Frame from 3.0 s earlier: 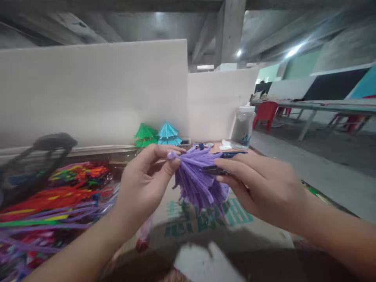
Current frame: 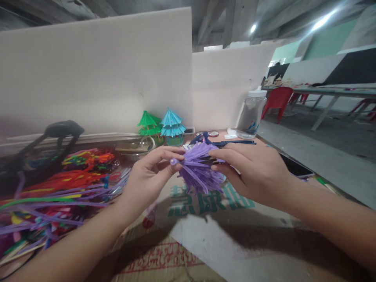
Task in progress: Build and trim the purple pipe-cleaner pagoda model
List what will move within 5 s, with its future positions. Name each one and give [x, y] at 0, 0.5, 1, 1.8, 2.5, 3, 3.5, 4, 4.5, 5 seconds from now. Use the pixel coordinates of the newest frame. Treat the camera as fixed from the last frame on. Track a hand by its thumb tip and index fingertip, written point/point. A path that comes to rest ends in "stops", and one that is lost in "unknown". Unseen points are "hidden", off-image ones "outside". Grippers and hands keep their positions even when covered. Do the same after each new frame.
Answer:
purple pipe-cleaner pagoda: [200, 167] [200, 169] [200, 170] [201, 172] [200, 170] [185, 162] stops
small dark snips: [211, 161] [207, 163] [213, 167] [204, 166] [215, 162] [217, 141] [216, 137] [209, 143] [206, 146] [205, 147]
left hand: [183, 163]/[184, 163] [179, 160]/[182, 159] [180, 161]/[184, 161] [182, 164]/[186, 162] [180, 158]/[183, 157] [179, 131]/[180, 132] [176, 191]/[176, 165] [184, 177]/[186, 166] [187, 177]/[189, 163] [186, 179]/[187, 162]
right hand: [216, 164]/[210, 158] [218, 165]/[211, 162] [219, 166]/[210, 161] [216, 172]/[209, 162] [220, 166]/[214, 156] [221, 148]/[216, 139] [218, 143]/[215, 139] [211, 148]/[208, 145] [210, 146]/[203, 139] [209, 149]/[204, 142]

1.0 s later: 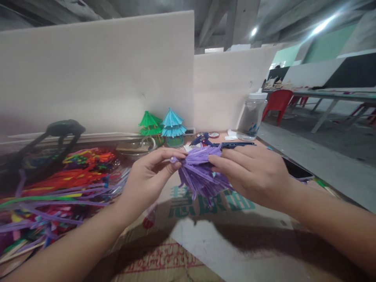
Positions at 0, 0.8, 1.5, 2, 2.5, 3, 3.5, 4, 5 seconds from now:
purple pipe-cleaner pagoda: [201, 171] [203, 172] [201, 171] [186, 162] [189, 162] [187, 161] [189, 165] stops
small dark snips: [214, 168] [205, 167] [216, 163] [218, 142] [217, 139] [210, 144] [208, 147] [206, 148] [203, 148]
left hand: [182, 162]/[186, 161] [183, 164]/[188, 162] [181, 159]/[184, 157] [181, 131]/[182, 132] [176, 192]/[177, 165] [185, 178]/[187, 166] [187, 178]/[190, 163] stops
right hand: [220, 167]/[211, 162] [217, 173]/[211, 162] [222, 167]/[215, 157] [222, 149]/[217, 140] [219, 144]/[216, 140] [212, 149]/[209, 146] [211, 147]/[205, 139] [210, 150]/[206, 143] [208, 152]/[203, 144]

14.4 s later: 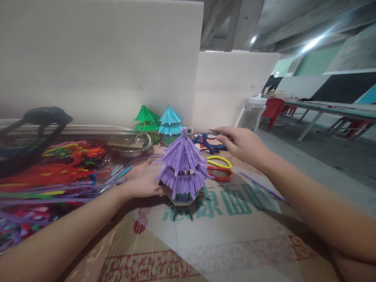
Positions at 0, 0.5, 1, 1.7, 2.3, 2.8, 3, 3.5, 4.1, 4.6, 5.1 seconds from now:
purple pipe-cleaner pagoda: [184, 167] [185, 159] stops
small dark snips: [216, 132] [211, 145] hidden hidden hidden hidden hidden hidden hidden hidden hidden
short purple pipe cleaner: hidden hidden hidden hidden [154, 158] [210, 208] [195, 203] [146, 185] stops
short purple pipe cleaner: hidden hidden hidden hidden hidden hidden hidden hidden [206, 209] [187, 191] [189, 190]
long purple pipe cleaner: [262, 186] [262, 186] [262, 186] [262, 186] [262, 186] [262, 186] [262, 186] [262, 186] [262, 186] [230, 167] [262, 150]
left hand: [174, 192]/[182, 175] [181, 184]/[180, 166] [131, 162]/[132, 162] [135, 166]/[135, 164] [138, 160]/[136, 160] [165, 199]/[170, 203] [177, 201]/[182, 202] [125, 174]/[132, 172] [186, 213]/[194, 205] [175, 190]/[174, 195] [190, 198]/[189, 199]
right hand: [216, 136]/[212, 132] [213, 150]/[208, 146] [224, 173]/[224, 172] [224, 173]/[224, 174] [224, 173]/[222, 174] [217, 196]/[209, 189] [207, 201]/[196, 189] [207, 199]/[201, 195] [207, 220]/[206, 214] [234, 162]/[239, 173] [256, 156]/[248, 175]

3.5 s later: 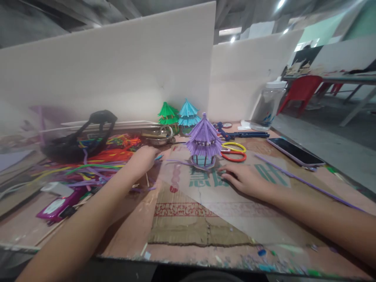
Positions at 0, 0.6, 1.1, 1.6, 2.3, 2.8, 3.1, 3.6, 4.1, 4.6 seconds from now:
short purple pipe cleaner: hidden [222, 178] [206, 168] stops
long purple pipe cleaner: [307, 184] [307, 184] [244, 150] [268, 130] [277, 166] stops
left hand: [158, 156]/[162, 156] [206, 180]/[212, 175] [197, 167]/[196, 171] [209, 172]/[208, 174] [196, 167]/[197, 168] [200, 167]/[201, 167] [199, 170]/[199, 167] [202, 169]/[201, 169] [207, 167]/[203, 170] [204, 169]/[203, 167]
right hand: [222, 174]/[217, 172] [222, 184]/[221, 183] [246, 144]/[252, 153] [261, 134]/[255, 151] [230, 168]/[225, 165] [220, 164]/[219, 164] [220, 164]/[218, 165] [220, 164]/[218, 165] [217, 169]/[217, 169] [220, 169]/[214, 168]

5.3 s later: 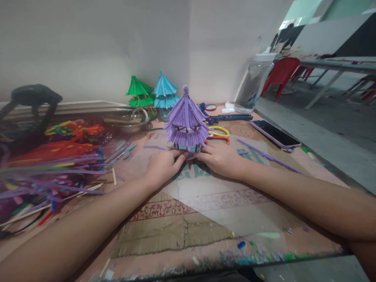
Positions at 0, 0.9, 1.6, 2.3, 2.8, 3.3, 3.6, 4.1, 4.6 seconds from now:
purple pipe-cleaner pagoda: [187, 124] [187, 124] [188, 125] [191, 125] [195, 125] stops
left hand: [185, 155]/[186, 156] [187, 156]/[188, 155] [188, 155]/[188, 154] [189, 157]/[189, 156] [188, 158]/[192, 158] [191, 158]/[192, 157] [191, 158]/[192, 157] [191, 159]/[192, 157] [194, 158]/[195, 156]

